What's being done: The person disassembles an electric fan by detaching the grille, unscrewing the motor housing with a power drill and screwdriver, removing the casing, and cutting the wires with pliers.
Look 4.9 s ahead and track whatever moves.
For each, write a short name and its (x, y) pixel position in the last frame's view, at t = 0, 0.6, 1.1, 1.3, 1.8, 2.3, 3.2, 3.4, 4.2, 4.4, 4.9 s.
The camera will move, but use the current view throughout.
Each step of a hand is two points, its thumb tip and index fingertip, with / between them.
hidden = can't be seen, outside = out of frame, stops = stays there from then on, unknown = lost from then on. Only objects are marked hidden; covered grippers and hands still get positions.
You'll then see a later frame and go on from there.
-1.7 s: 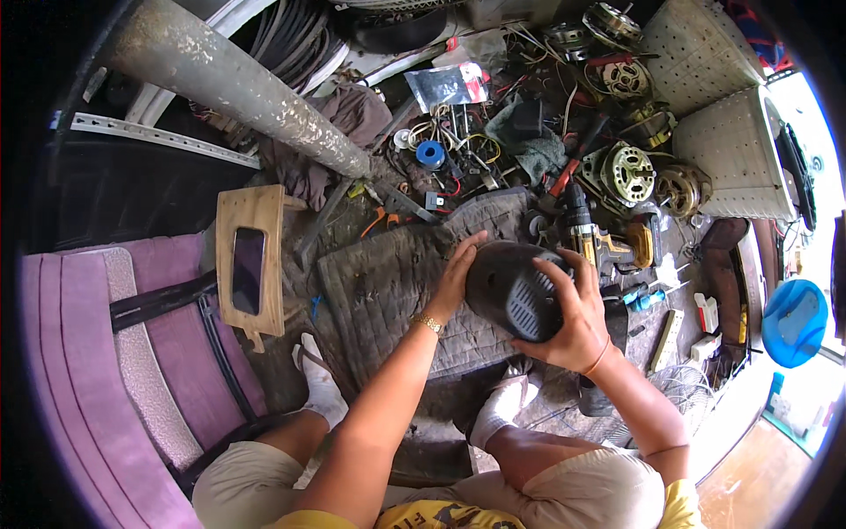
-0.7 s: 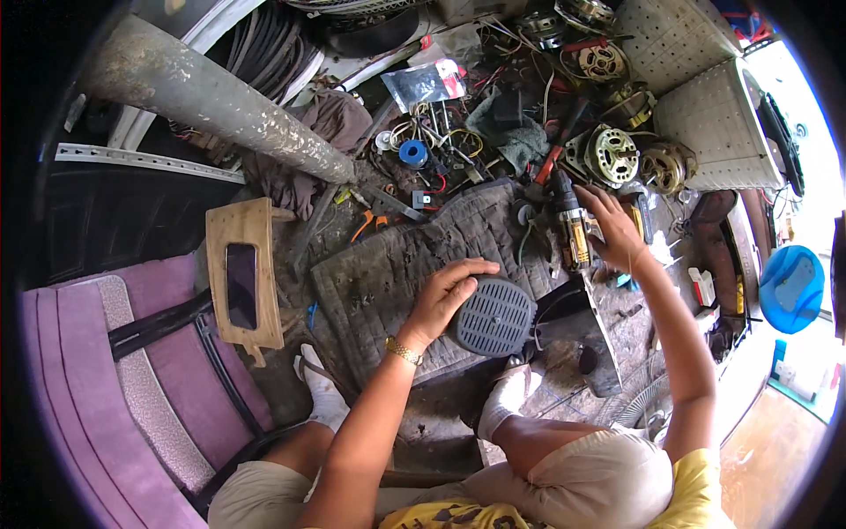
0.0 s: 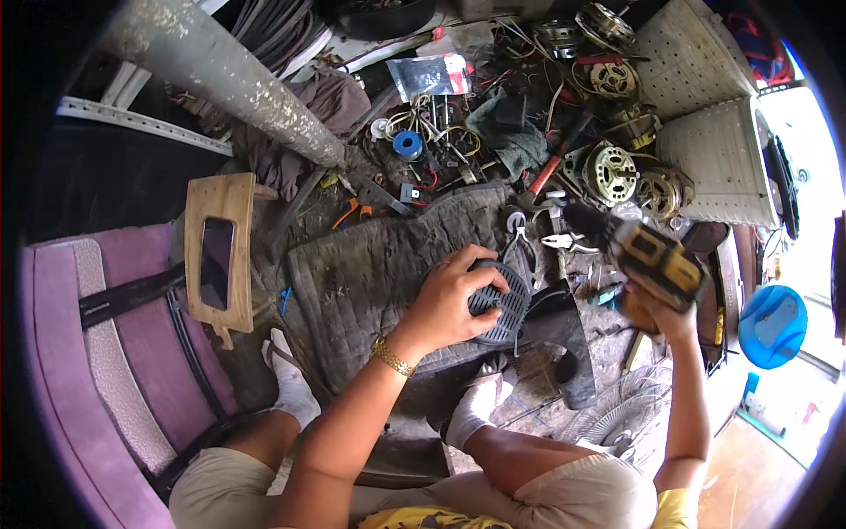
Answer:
black vented motor casing: (494, 302) (486, 301) (484, 301) (491, 302) (511, 286) (502, 278) (497, 282) (494, 288) (493, 282) stops
fan motor with black mounting base: (555, 333) (553, 345) (553, 349) (560, 349) (571, 331) (564, 315) (570, 336) (565, 339) (560, 334) (565, 335) (553, 338)
yellow and black cordless drill: (648, 262) (622, 328) (613, 318) (618, 310) (666, 290) (576, 226) (579, 217) stops
left hand: (494, 309)/(497, 291) (494, 313)/(494, 298) (491, 311)/(493, 296) (499, 313)/(501, 298) (521, 294)/(524, 283) (531, 253)/(518, 242) (535, 251)/(532, 241) stops
right hand: (629, 295)/(639, 261) (602, 372)/(600, 341) (600, 367)/(588, 338) (606, 364)/(597, 327) (656, 339)/(653, 297) (587, 231)/(570, 194) (518, 305)/(519, 224) (513, 299)/(524, 225) (513, 295)/(522, 234) (516, 294)/(524, 237) (517, 294)/(522, 231)

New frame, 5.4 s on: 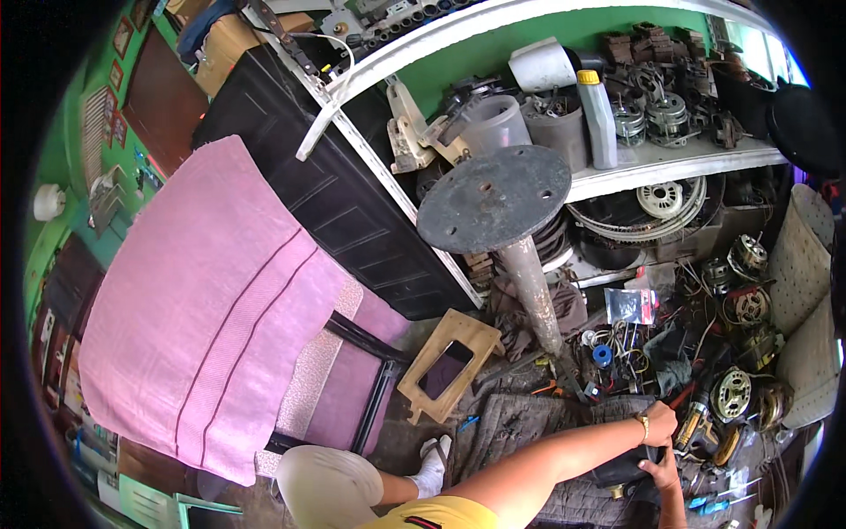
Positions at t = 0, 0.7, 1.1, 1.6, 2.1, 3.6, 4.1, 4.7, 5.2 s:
black vented motor casing: (621, 467) (618, 465) (618, 463) (623, 462) (620, 460) (583, 475) (567, 487) (530, 489) (536, 474)
fan motor with black mounting base: (650, 497) (647, 497) (647, 496) (651, 503) (648, 512) (653, 495) (643, 518) (650, 525) (610, 517)
left hand: (667, 444)/(661, 437) (662, 446)/(661, 440) (661, 448)/(659, 440) (662, 454)/(663, 444) (659, 445)/(660, 441) (579, 495)/(604, 452) (552, 492)/(551, 472) (503, 484)/(516, 489) (528, 484)/(513, 459)
right hand: (638, 471)/(656, 433) (637, 471)/(656, 431) (635, 471)/(655, 433) (636, 476)/(658, 437) (633, 471)/(657, 432) (568, 504)/(606, 452) outside/(638, 480) outside/(593, 505) (670, 473)/(685, 464)

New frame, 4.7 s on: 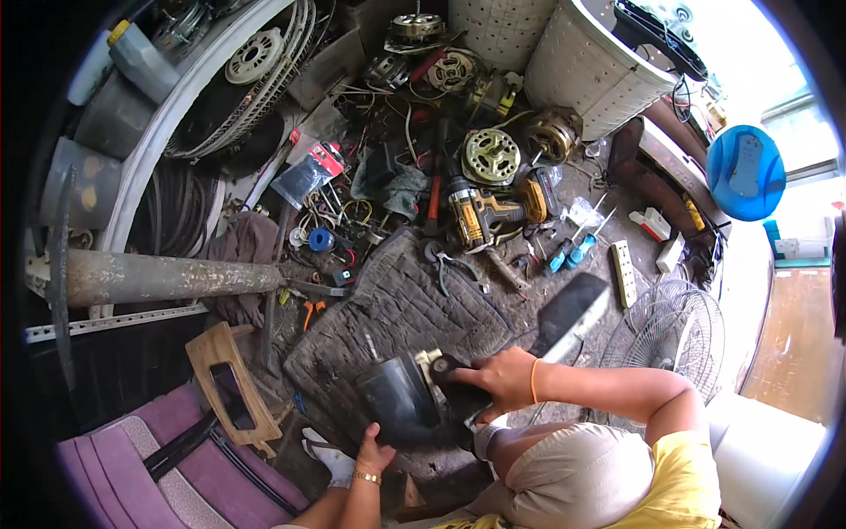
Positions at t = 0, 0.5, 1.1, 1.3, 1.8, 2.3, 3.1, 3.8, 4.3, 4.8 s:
black vented motor casing: (398, 401) (387, 382) (402, 357) (402, 357) (402, 357) (402, 357) (402, 357) (414, 355) (397, 349) (406, 375)
fan motor with black mounting base: (529, 346) (483, 362) hidden hidden hidden (489, 401) (489, 401) (488, 391) (488, 384) (469, 399)
long screwdriver with black and blue handle: (564, 250) hidden hidden hidden hidden outside hidden (385, 432) (449, 434) (461, 423)
left hand: (372, 424)/(390, 410) (389, 401)/(359, 390) (402, 384)/(389, 373) (370, 396)/(374, 396) (189, 387)/(198, 383) (167, 418)/(163, 401) (365, 486)/(350, 466) (431, 428)/(396, 402) (396, 392)/(344, 385) (400, 394)/(400, 368)
right hand: (484, 429)/(451, 376) (499, 267)/(506, 247) (549, 234)/(571, 212) (565, 223)/(581, 206) (701, 201)/(666, 178) outside/(479, 511) outside/(703, 513) (455, 466)/(456, 427) (476, 455)/(469, 434) (477, 443)/(472, 419)

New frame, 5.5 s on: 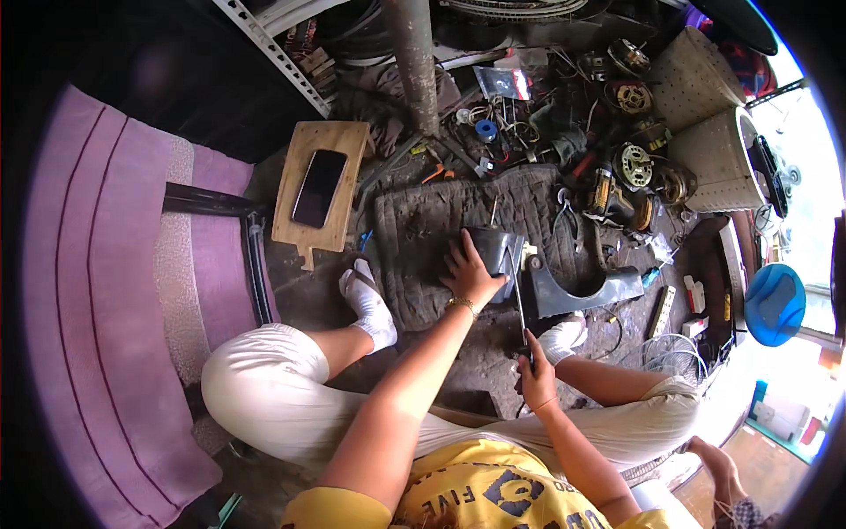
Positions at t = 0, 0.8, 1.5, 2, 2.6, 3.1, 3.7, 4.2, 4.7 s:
black vented motor casing: (488, 262) (503, 258) (495, 259) (500, 257) (495, 277) (497, 294) (494, 303) (488, 274) (479, 306)
fan motor with black mounting base: (568, 294) (578, 289) (571, 294) (577, 288) (569, 296) (586, 298) (603, 313) (578, 303) (549, 309)
long screwdriver with black and blue handle: (522, 324) (533, 311) (520, 303) (540, 296) (571, 242) (574, 247) (574, 247) (574, 247) (575, 234)
left hand: (506, 280)/(460, 231) (518, 283)/(481, 236) (509, 282)/(468, 238) (517, 272)/(471, 234) (510, 296)/(460, 253) (493, 327)/(458, 274) (487, 317)/(478, 271) (441, 253)/(439, 248) (479, 318)/(452, 288)
right hand: (521, 360)/(528, 332) (527, 342)/(535, 316) (518, 348)/(525, 319) (546, 340)/(552, 313) (566, 251)/(581, 227) (471, 254)/(478, 254) (483, 278)/(491, 267) (455, 302)/(463, 285) (579, 261)/(590, 246)

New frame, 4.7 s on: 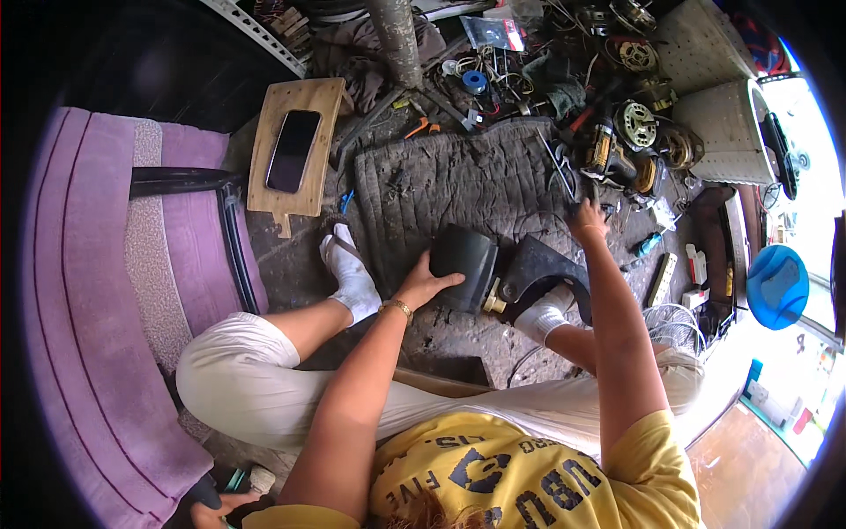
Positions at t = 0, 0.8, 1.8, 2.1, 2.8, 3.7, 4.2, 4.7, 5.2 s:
long screwdriver with black and blue handle: (568, 189) (552, 259) (554, 268) (537, 256) (541, 263) (542, 276) (529, 269) (525, 248) (549, 286)
left hand: (464, 281)/(435, 248) (481, 273)/(453, 216) (486, 269)/(457, 215) (484, 270)/(455, 216) (484, 268)/(455, 215) stops
right hand: (572, 217)/(584, 202) (573, 264)/(589, 246) (568, 261)/(591, 252) (550, 247)/(575, 226) (552, 252)/(580, 237) (568, 269)/(580, 257) (554, 257)/(569, 246) (543, 231)/(554, 217) (572, 277)/(588, 265)

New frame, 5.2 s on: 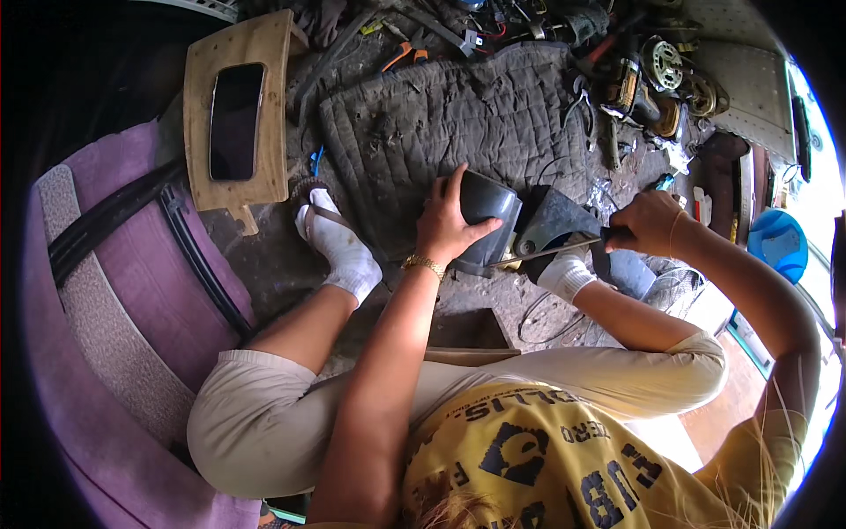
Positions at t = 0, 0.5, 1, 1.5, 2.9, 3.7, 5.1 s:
black vented motor casing: (485, 220) (488, 223) (484, 212) (487, 221) (679, 354) hidden hidden
fan motor with black mounting base: (562, 222) (563, 228) (548, 238) (556, 240) (542, 221) (552, 232) (584, 217)
long screwdriver with black and blue handle: (571, 246) (545, 226) (604, 285) (578, 103) (573, 115) stops
left hand: (499, 226)/(463, 164) (502, 229)/(469, 169) (502, 199)/(453, 152) (497, 203)/(460, 177) (406, 288)/(403, 275) (443, 304)/(439, 299) (465, 288)/(469, 274)
right hand: (607, 251)/(622, 234) (563, 228)/(571, 202) (614, 313)/(620, 290) (549, 170)/(570, 131) (695, 364)/(685, 374) (682, 306)/(694, 296) (518, 262)/(513, 239)

